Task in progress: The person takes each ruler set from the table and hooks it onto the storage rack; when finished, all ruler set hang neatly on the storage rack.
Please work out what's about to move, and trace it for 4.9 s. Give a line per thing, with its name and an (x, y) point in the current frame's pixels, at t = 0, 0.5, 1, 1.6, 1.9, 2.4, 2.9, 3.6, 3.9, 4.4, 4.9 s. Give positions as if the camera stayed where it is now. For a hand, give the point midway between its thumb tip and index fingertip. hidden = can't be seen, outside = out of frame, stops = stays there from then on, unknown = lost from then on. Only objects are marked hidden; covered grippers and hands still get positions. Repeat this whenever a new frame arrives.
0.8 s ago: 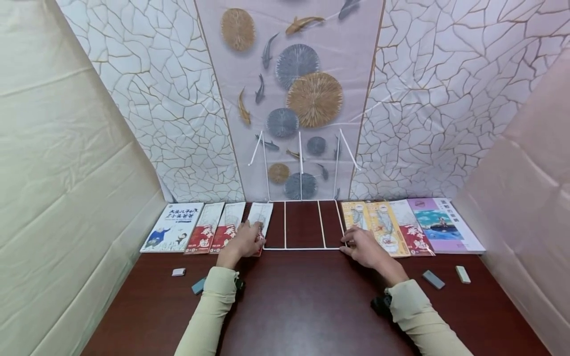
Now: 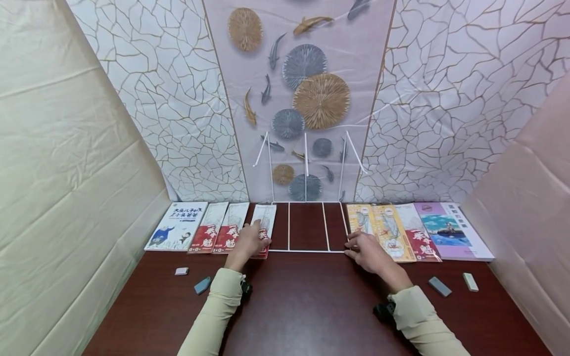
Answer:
red and clear ruler set pack: (262, 227) (262, 227) (262, 217) (260, 211) (259, 213) (253, 208) (257, 206) (266, 186) (267, 184) (269, 178) (269, 178)
left hand: (272, 229) (271, 227) (264, 214) (257, 210) (256, 212) (251, 206) (253, 204) (260, 184) (260, 184) (250, 196) (247, 232)

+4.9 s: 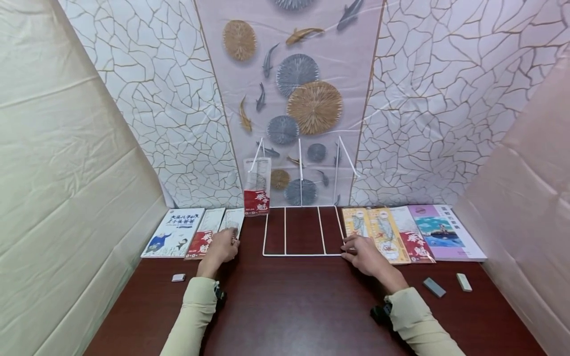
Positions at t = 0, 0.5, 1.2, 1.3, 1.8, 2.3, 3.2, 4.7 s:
red and clear ruler set pack: (231, 229) (237, 233) (239, 229) (238, 229) (228, 232) (227, 213) (249, 208) (258, 191)
left hand: (243, 236) (245, 236) (234, 220) (234, 221) (223, 224) (226, 208) (246, 205) (254, 194)

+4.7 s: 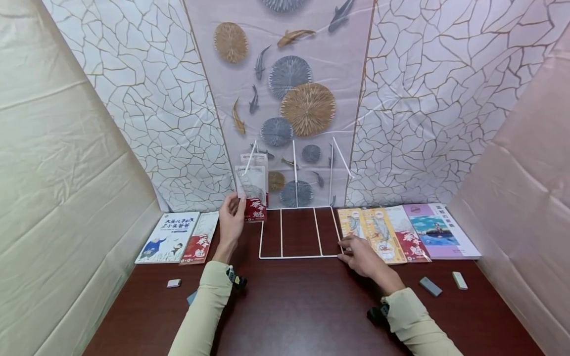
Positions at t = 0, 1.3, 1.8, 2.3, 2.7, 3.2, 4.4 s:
red and clear ruler set pack: (199, 237) (213, 233) (210, 226) (193, 203) (220, 208) (279, 217) (295, 210)
left hand: (249, 196) (222, 237) (210, 225) (196, 210) (225, 214) (278, 222) (296, 214)

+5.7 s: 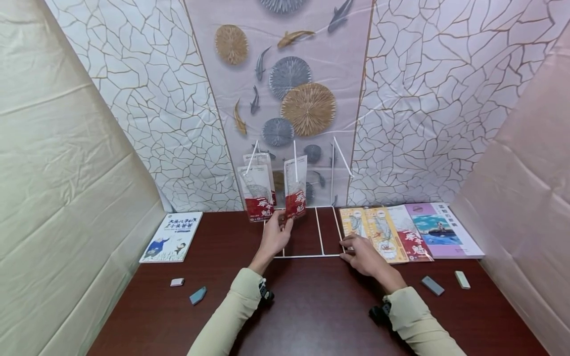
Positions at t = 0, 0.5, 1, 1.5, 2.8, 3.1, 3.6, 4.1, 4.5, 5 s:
red and clear ruler set pack: (296, 187) (276, 180) stops
yellow ruler set pack: (354, 226) (354, 226) (354, 226) (356, 233) (339, 214) (329, 211) (306, 216) (303, 213) (299, 204) (296, 199)
left hand: (295, 215) (276, 244) (268, 247) stops
right hand: (344, 247) (343, 246) (370, 227) (367, 242) (356, 224) (344, 223) (320, 224) (316, 222) (312, 216) (310, 211)

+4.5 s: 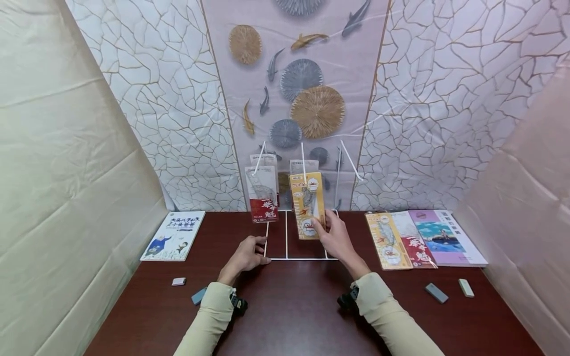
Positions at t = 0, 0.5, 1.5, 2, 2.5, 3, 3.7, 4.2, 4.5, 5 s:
yellow ruler set pack: (388, 240) (388, 240) (387, 238) (385, 238) (379, 230) (364, 216) (361, 209) (353, 203) (347, 195) (347, 194)
right hand: (318, 218) (316, 214) (390, 228) (390, 232) (389, 218) (374, 214) (371, 208) (364, 200) (359, 193) (367, 199)

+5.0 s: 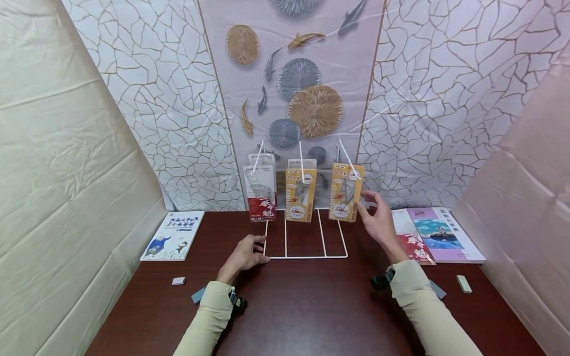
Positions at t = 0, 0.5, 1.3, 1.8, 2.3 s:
red and clear ruler set pack: (411, 236) (406, 231) (391, 237) (377, 217) (367, 214)
right hand: (365, 197) (389, 227) (398, 228) (383, 212) (374, 207)

